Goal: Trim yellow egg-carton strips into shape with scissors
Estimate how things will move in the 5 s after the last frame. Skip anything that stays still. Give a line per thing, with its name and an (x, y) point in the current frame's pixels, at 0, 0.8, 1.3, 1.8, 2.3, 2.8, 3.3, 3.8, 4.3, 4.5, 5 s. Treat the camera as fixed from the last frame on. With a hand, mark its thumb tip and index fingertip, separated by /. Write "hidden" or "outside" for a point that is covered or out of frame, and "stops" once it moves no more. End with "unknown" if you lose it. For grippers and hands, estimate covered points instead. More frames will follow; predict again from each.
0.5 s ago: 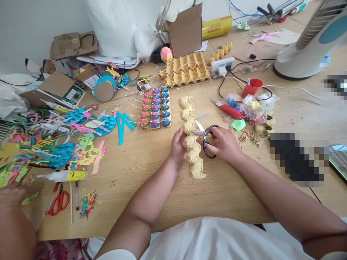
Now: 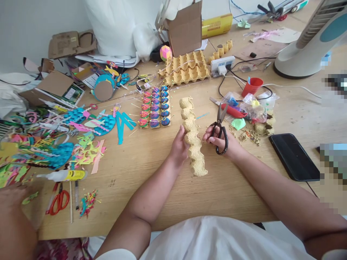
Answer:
yellow six-cup egg-carton strip: (192, 136) (195, 136) (200, 130) (212, 120) (197, 135) (193, 135) (189, 133) stops
black-handled scissors: (219, 126) (214, 133) (220, 128) (228, 122) (215, 136) (215, 130) (210, 138) stops
left hand: (183, 124)/(192, 128) (186, 124)/(195, 127) (192, 125)/(200, 125) (199, 133)/(204, 127) (186, 123)/(198, 128) (181, 124)/(190, 123) (177, 122)/(188, 122) (180, 123)/(188, 123) (180, 122)/(188, 124) (181, 122)/(188, 125) (181, 123)/(189, 128)
right hand: (206, 138)/(207, 132) (202, 146)/(204, 140) (206, 142)/(209, 135) (213, 135)/(216, 129) (205, 151)/(205, 144) (204, 140)/(205, 132) (203, 139)/(214, 146) (205, 142)/(216, 147) (205, 143)/(217, 147) (204, 145)/(217, 147) (202, 145)/(215, 146)

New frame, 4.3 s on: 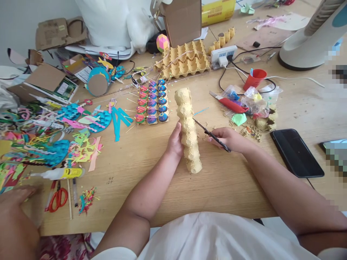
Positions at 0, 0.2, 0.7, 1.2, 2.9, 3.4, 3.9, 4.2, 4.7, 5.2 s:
yellow six-cup egg-carton strip: (189, 131) (188, 131) (189, 131) (189, 131) (185, 132) (185, 133) (185, 135) (185, 136) (182, 138) (184, 140)
right hand: (204, 140)/(217, 143) (203, 142)/(217, 143) (201, 142)/(215, 143) (201, 141)/(214, 142) (202, 139)/(217, 142) (202, 140)/(217, 142) (201, 141)/(216, 143) (202, 141)/(217, 143) (203, 143)/(219, 145) (209, 145)/(221, 147)

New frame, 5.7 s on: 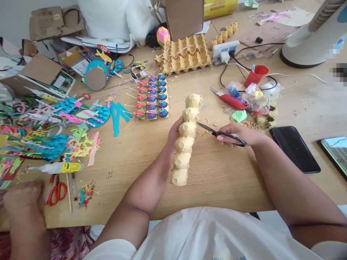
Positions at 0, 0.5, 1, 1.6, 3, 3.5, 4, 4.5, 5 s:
yellow six-cup egg-carton strip: (187, 137) hidden hidden (190, 138) (195, 141) (194, 139) (194, 136) (194, 136) (196, 133)
black-handled scissors: (220, 134) (219, 132) (218, 131) (223, 135) (235, 119) (230, 117) (224, 114) (216, 111) (224, 112)
right hand: (214, 140)/(224, 144) (212, 139)/(223, 143) (211, 136)/(223, 141) (217, 145)/(235, 142) (227, 95)/(239, 103) unknown

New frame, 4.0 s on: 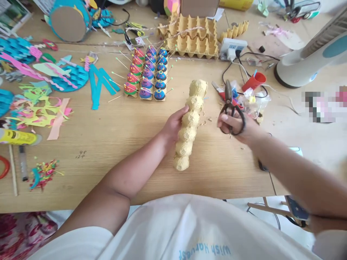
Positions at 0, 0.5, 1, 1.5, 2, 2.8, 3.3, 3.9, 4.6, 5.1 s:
black-handled scissors: (224, 110) (220, 105) (223, 109) (208, 113) (204, 116) (205, 115) (204, 114) (205, 114) (208, 114) (204, 113)

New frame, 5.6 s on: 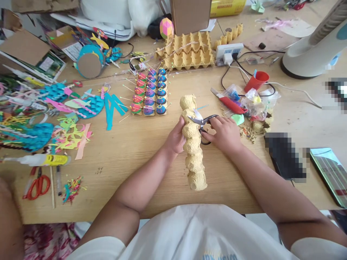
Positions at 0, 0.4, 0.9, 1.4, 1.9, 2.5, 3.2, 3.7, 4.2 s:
right hand: (201, 131)/(208, 126) (206, 127)/(208, 127) (203, 131)/(206, 124) (202, 129)/(209, 129) (202, 128)/(210, 131) (206, 126)/(213, 130) (202, 131)/(206, 124) (201, 131)/(208, 128) (202, 129)/(211, 130)

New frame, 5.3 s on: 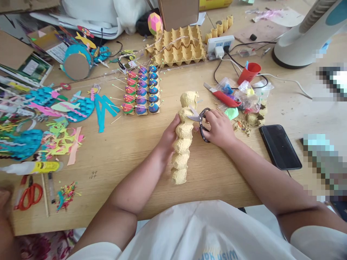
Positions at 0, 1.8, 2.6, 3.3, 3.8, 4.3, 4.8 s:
yellow six-cup egg-carton strip: (183, 137) (181, 138) (168, 138) (180, 137) stops
black-handled scissors: (200, 119) (206, 117) (200, 116) (206, 117) (203, 125) stops
left hand: (180, 113)/(188, 122) (177, 110)/(186, 119) (174, 111)/(179, 113) (175, 111)/(181, 114) (168, 109)/(177, 110) (171, 110)/(177, 113) (169, 108)/(179, 113)
right hand: (195, 126)/(201, 120) (200, 120)/(207, 123) (197, 124)/(203, 115) (198, 121)/(203, 123) (192, 131)/(203, 135) (190, 131)/(205, 135) (190, 130)/(205, 135)

